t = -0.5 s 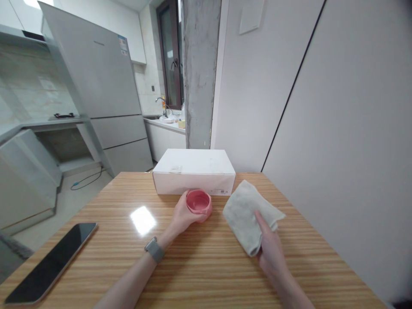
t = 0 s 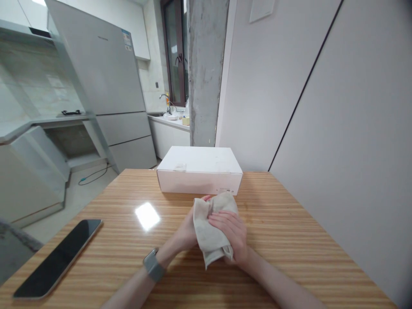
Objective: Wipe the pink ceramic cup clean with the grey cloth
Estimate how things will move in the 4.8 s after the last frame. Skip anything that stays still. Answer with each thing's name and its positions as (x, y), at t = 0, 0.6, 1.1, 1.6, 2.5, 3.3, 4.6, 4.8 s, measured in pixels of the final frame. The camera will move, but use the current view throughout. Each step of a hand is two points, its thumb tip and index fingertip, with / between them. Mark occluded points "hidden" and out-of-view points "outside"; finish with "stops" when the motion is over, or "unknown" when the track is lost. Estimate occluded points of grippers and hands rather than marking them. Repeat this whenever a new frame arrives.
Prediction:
pink ceramic cup: (203, 212) (200, 224) (204, 222) (209, 217) (207, 220) (215, 216) (204, 234) (209, 222)
grey cloth: (215, 227) (209, 253) (214, 225) (225, 223) (223, 228) (230, 225) (219, 244) (224, 231)
right hand: (220, 247)/(208, 222) (214, 260)/(197, 252) (212, 241)/(202, 227) (221, 239)/(211, 225) (220, 246)/(209, 229) (225, 243)/(215, 223) (214, 256)/(205, 246) (218, 245)/(210, 232)

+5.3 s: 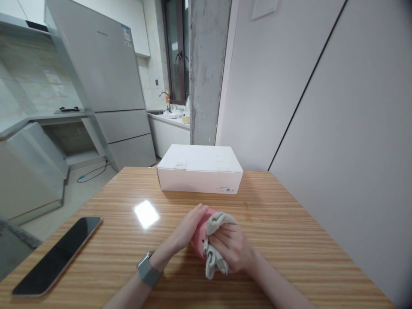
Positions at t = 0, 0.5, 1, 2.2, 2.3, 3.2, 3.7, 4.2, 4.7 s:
pink ceramic cup: (202, 233) (214, 216) (201, 243) (210, 225) (214, 221) (216, 216) (207, 229) (217, 216) (206, 230)
grey cloth: (217, 243) (228, 226) (218, 254) (225, 238) (229, 233) (231, 229) (220, 242) (233, 224) (221, 242)
left hand: (209, 207)/(215, 215) (213, 213)/(216, 212) (209, 208)/(217, 221) (211, 211)/(214, 224) (213, 213)/(218, 220) (211, 211)/(218, 205) (210, 208)/(214, 218) (213, 211)/(218, 209) (214, 212)/(221, 213)
right hand: (214, 256)/(204, 240) (223, 240)/(215, 227) (215, 262)/(205, 249) (221, 251)/(212, 241) (225, 247)/(215, 234) (225, 246)/(217, 227) (217, 255)/(207, 238) (229, 238)/(221, 219) (215, 251)/(206, 239)

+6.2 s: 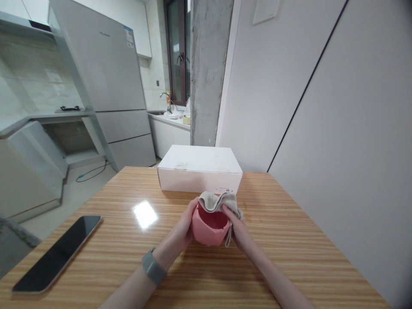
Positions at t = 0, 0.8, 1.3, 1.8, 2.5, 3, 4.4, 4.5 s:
pink ceramic cup: (210, 225) (210, 219) (213, 213) (212, 220) (215, 224) (211, 209) hidden hidden
grey cloth: (223, 206) (220, 198) (223, 197) (220, 199) (221, 201) (227, 197) (219, 199) (219, 199)
left hand: (200, 198)/(212, 202) (199, 199)/(213, 210) (202, 201)/(211, 200) (202, 201)/(211, 203) (202, 203)/(215, 211) (205, 203)/(211, 194) unknown
right hand: (222, 205)/(217, 200) (220, 195)/(216, 193) (224, 198)/(220, 193) (221, 197)/(217, 195) (224, 198)/(219, 197) (227, 199)/(224, 195) (222, 198)/(219, 198) (222, 199)/(219, 197)

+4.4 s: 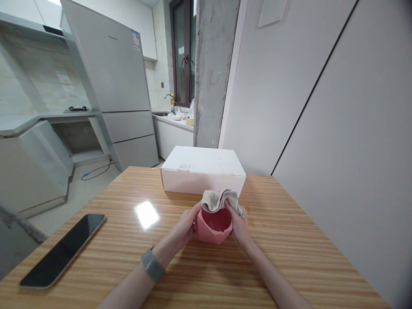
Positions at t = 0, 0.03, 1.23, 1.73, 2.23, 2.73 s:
pink ceramic cup: hidden hidden (217, 219) (214, 218) (217, 220) (210, 212)

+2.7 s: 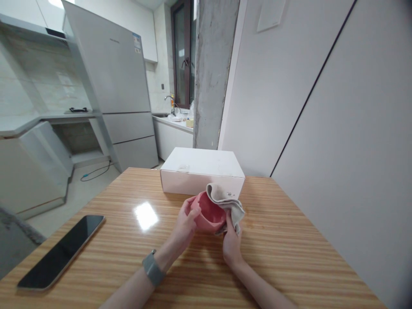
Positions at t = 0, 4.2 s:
grey cloth: (227, 203) (220, 213)
left hand: (201, 206)/(201, 194) (199, 203)/(207, 203)

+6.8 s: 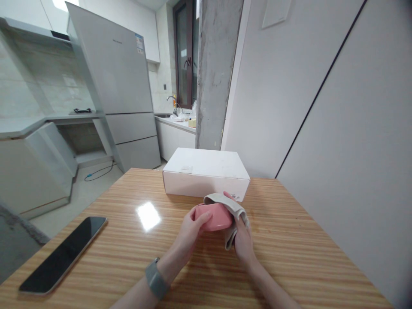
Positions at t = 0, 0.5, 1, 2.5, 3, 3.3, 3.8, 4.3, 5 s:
pink ceramic cup: (214, 217) (220, 216) (206, 214) hidden (208, 211) (209, 212) (212, 215) (204, 209) (227, 218)
grey cloth: (230, 212) (239, 211) (224, 216) (222, 214) (224, 214) (227, 215) (231, 214) (226, 219) (295, 288)
left hand: (210, 211)/(210, 205) (215, 217)/(206, 199) (210, 209)/(198, 197) unknown
right hand: (233, 208)/(226, 197) (242, 201)/(234, 192) (231, 226)/(225, 203) (229, 209)/(220, 206) (230, 206)/(221, 206) (231, 205)/(220, 203) (234, 202)/(225, 198) (233, 206)/(224, 202) (309, 273)/(300, 247)

